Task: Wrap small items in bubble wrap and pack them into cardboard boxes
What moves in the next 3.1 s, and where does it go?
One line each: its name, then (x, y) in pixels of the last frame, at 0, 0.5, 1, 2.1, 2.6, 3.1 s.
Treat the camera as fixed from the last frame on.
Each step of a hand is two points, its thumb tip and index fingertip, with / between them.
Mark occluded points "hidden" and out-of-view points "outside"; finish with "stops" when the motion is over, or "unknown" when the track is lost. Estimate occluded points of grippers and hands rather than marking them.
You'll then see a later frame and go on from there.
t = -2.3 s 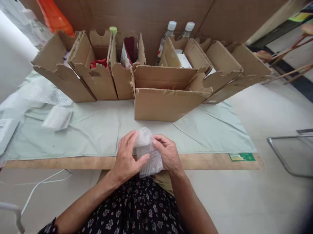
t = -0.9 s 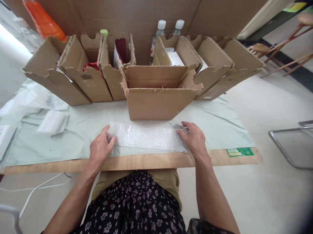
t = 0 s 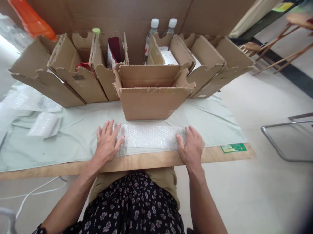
bubble wrap strip: (148, 138) (147, 139) (168, 140) (182, 134) stops
left hand: (121, 135)/(121, 126) (114, 134)/(115, 131) (148, 157)/(153, 145) (164, 145)/(164, 144) (169, 149)/(171, 149) (172, 154)/(175, 148)
right hand: (178, 136)/(183, 128) (179, 131)/(180, 127) (186, 108)/(189, 95) (180, 160)/(178, 154) (187, 157)/(184, 153) (183, 154)/(180, 150)

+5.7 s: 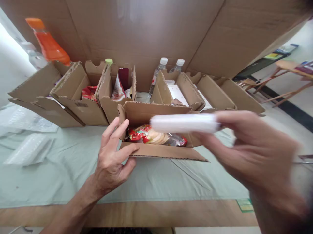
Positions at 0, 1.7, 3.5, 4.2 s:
bubble wrap strip: (184, 123) (132, 141) (132, 141) hidden
cardboard box with cracker packet: (159, 135) (179, 159) (147, 131) (148, 105)
left hand: (129, 151)/(138, 149) (131, 194)/(113, 152) (158, 200)/(154, 166) (157, 150)/(154, 130)
right hand: (201, 130)/(206, 124) (229, 202)/(223, 162) unknown

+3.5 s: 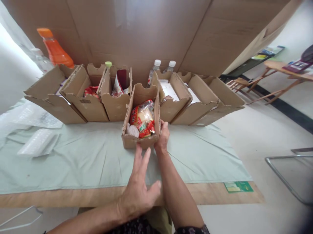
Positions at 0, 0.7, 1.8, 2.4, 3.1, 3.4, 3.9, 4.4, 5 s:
bubble wrap strip: (39, 143) (39, 143) (39, 143) (39, 143) (39, 143) (39, 143) (41, 140) (119, 172) (111, 172)
cardboard box with cracker packet: (143, 120) (145, 101) (141, 83) stops
cardboard box with white and maroon pouch: (116, 94) (116, 94) (106, 97) (144, 160) (148, 123) (150, 120) (144, 125) stops
left hand: (154, 180)/(150, 149) (153, 140)/(150, 124) (109, 161)/(111, 152) (107, 169)/(99, 150) (126, 144)/(123, 128) (121, 157)/(120, 139) (39, 145)/(29, 138) (101, 179)/(107, 174) (120, 194)/(122, 166)

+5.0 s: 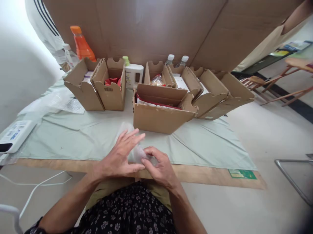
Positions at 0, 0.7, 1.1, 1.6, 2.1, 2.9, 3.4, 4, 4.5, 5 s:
bubble wrap strip: (133, 146) (147, 153) (150, 147) (147, 147) (146, 147) (144, 148) (138, 154) (123, 160) (121, 136) (120, 138)
left hand: (141, 163)/(143, 141) (115, 146)/(116, 145) (122, 137)/(121, 124) (123, 150)/(125, 140) (135, 155)/(137, 143) (115, 145)/(115, 145) (125, 123)/(123, 111) (118, 157)/(125, 153) (115, 149)/(116, 141) (115, 155)/(115, 143)
right hand: (144, 159)/(143, 159) (183, 153)/(185, 151) (181, 151)/(195, 141) (168, 151)/(170, 142) (154, 151)/(155, 139) (174, 149)/(175, 150) (142, 169)/(144, 173) (130, 175)/(127, 190) (134, 136)/(125, 140) (130, 156)/(124, 152)

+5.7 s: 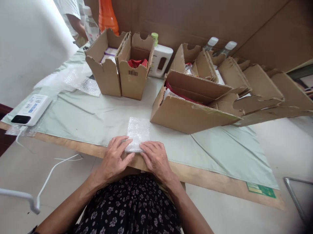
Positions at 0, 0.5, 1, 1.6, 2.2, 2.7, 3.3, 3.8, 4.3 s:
bubble wrap strip: (138, 136) (137, 135) (141, 149) outside (194, 96) (189, 100) (179, 95) stops
cardboard box with white and maroon pouch: (194, 105) (194, 105) (194, 105) (203, 105) (197, 105) (203, 102) (219, 95) (187, 116) (204, 125)
left hand: (130, 148)/(132, 140) (130, 139)/(129, 132) (141, 151)/(141, 137) (202, 113)/(204, 94) (193, 114)/(189, 109) (193, 110)/(189, 105) (188, 101)/(203, 71) (159, 129)/(148, 104) (168, 131)/(157, 105)
right hand: (142, 152)/(137, 146) (142, 146)/(137, 140) (146, 156)/(148, 141) (312, 117)/outside (205, 96)/(204, 93) (203, 104)/(207, 105) (261, 95)/(241, 93) (200, 135)/(206, 119) (209, 157)/(222, 140)

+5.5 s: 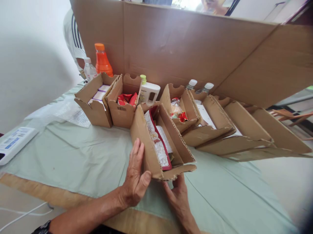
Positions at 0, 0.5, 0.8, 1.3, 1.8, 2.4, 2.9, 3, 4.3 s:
cardboard box with white and maroon pouch: (160, 143) (157, 140) (152, 135) (150, 112) (149, 109) stops
cardboard box with red snack bag: (125, 101) (125, 101) (125, 101) (125, 101) (125, 101) (119, 123) (154, 181) (155, 177) (177, 141)
left hand: (146, 168)/(139, 142) (138, 177)/(138, 140) unknown
right hand: (161, 176)/(166, 167) (159, 171)/(163, 167) (156, 166)/(158, 161) (152, 147)/(150, 140) (147, 149)/(147, 134) (129, 144)/(124, 145) outside/(193, 198) (173, 226)/(177, 200) (178, 178)/(179, 172)

